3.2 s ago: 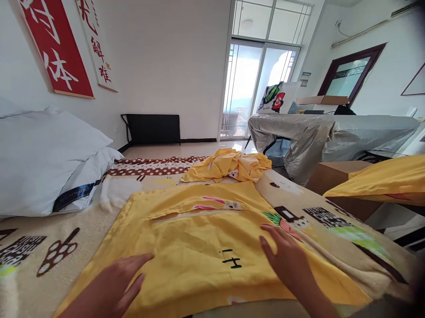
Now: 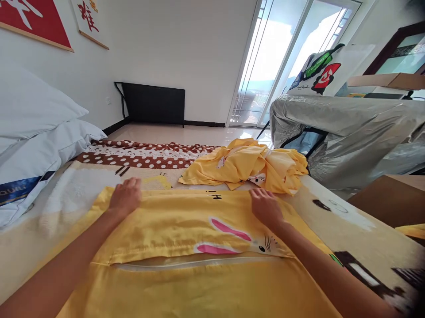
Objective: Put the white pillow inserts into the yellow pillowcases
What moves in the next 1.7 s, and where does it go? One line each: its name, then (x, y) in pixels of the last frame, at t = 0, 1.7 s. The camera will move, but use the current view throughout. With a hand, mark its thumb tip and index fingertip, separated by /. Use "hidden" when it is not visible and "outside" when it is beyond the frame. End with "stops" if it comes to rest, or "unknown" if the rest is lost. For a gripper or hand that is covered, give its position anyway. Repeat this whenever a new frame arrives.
yellow rabbit-print pillowcase: (196, 261) (197, 285)
left hand: (139, 190)/(141, 186) (172, 222)/(169, 209)
right hand: (254, 198)/(248, 195) (213, 218)/(214, 206)

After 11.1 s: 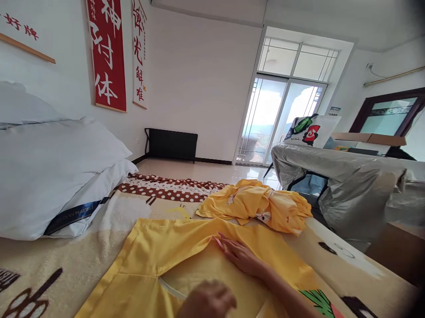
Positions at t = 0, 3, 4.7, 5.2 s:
white pillow insert with navy band: (56, 172) (112, 171) hidden (420, 196)

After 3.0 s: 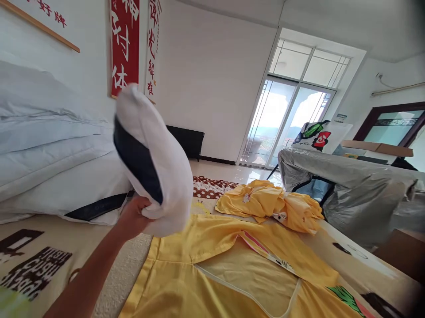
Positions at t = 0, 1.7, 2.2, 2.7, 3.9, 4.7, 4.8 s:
yellow rabbit-print pillowcase: (232, 278) (232, 278) (232, 278) (232, 278) (184, 277) (191, 316) (195, 317)
white pillow insert with navy band: (153, 163) hidden outside (400, 297) (406, 295) outside outside
left hand: (161, 214)/(158, 214) (248, 223)/(246, 223) (240, 205)/(233, 198) (299, 279)/(279, 250) (249, 255)/(245, 259) (241, 265)/(240, 273) (239, 262)/(240, 269)

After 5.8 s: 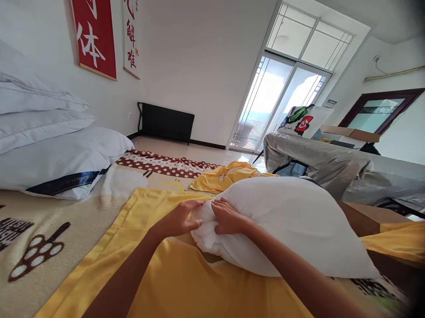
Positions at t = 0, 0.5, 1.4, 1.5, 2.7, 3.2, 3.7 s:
white pillow insert with navy band: (282, 225) (283, 222) (276, 224) (274, 222) (288, 206) (403, 214) (282, 251)
left hand: (200, 223)/(204, 205) (208, 227)/(208, 212) (206, 225)/(210, 219) (205, 224)/(210, 218) (189, 203)/(191, 207) (195, 231)/(195, 231) unknown
right hand: (217, 228)/(210, 215) (215, 224)/(206, 210) (219, 240)/(211, 209) (218, 244)/(211, 208) (269, 165)/(260, 165) (375, 82)/(358, 101) (239, 182)/(232, 184)

